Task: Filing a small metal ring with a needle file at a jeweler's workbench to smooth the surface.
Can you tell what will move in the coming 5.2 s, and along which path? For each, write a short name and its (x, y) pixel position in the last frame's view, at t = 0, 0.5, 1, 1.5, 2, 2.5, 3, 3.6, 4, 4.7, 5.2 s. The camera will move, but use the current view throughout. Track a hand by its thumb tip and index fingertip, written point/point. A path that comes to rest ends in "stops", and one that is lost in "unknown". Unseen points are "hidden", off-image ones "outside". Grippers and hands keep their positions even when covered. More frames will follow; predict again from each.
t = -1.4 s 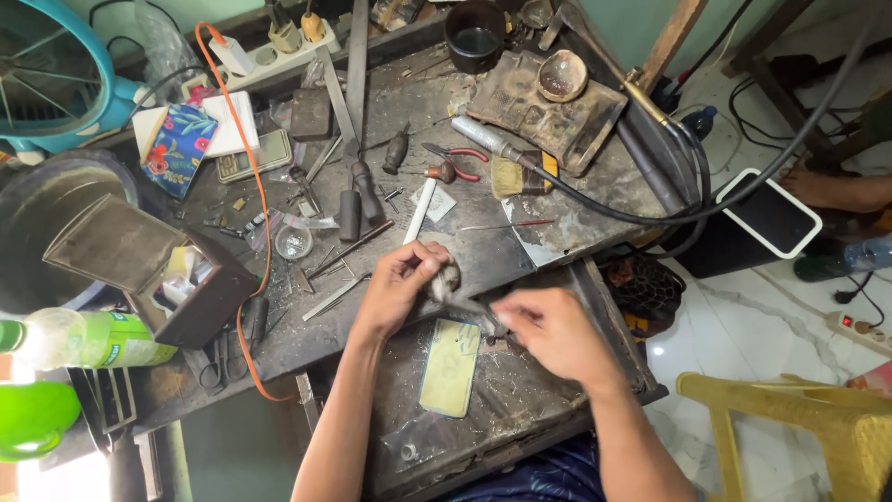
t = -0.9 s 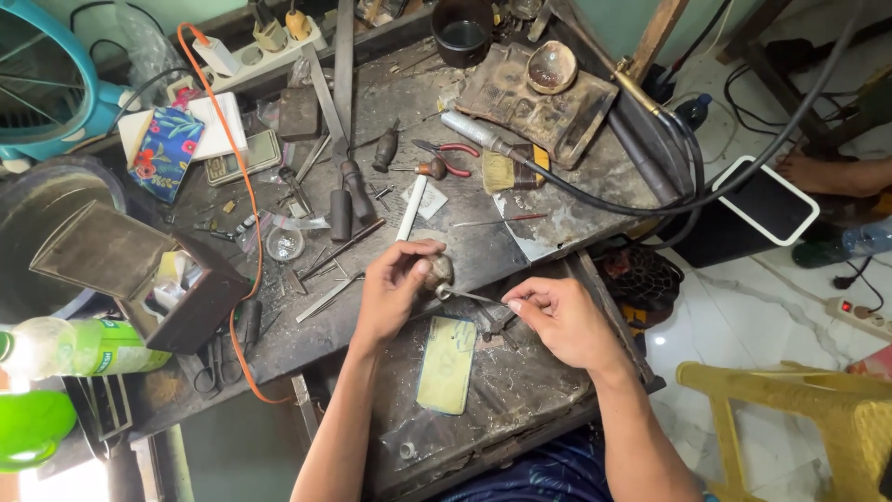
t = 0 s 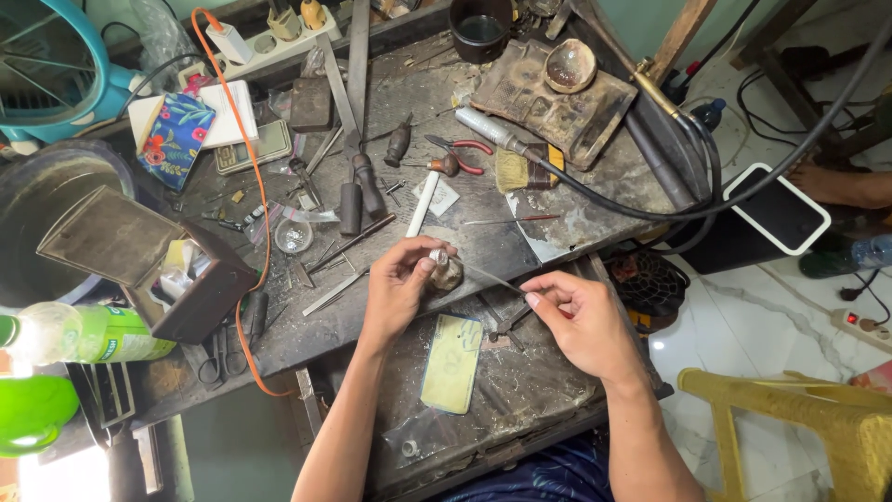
thin needle file: (498, 280) (490, 280) (498, 285) (484, 285) (478, 287) (477, 287) (465, 272) (464, 278) (470, 284) (461, 269) (453, 261)
left hand: (436, 259)/(442, 249) (444, 265)/(432, 266) (446, 264)/(445, 246) (446, 261)/(449, 252) (445, 261)/(449, 257) (446, 264)/(448, 260) stops
right hand: (531, 301)/(522, 290) (525, 302)/(514, 291) (522, 301)/(508, 292) (511, 310)/(495, 304) (505, 315)/(486, 308) (499, 319)/(490, 303) (483, 292)/(469, 288) (476, 294)/(461, 288) (492, 302)/(478, 295) (481, 283)/(466, 281) (475, 279)/(462, 276)

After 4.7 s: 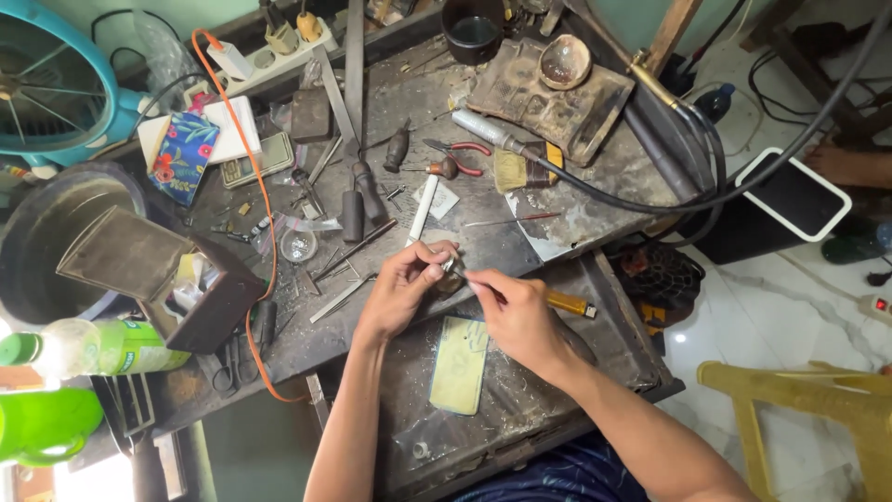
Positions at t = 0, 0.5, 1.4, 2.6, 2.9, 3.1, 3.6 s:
right hand: (479, 286)/(464, 284) (473, 282)/(459, 279) (480, 290)/(464, 287) (474, 281)/(459, 281) (501, 310)/(484, 305) (471, 281)/(454, 280) (485, 300)/(469, 296)

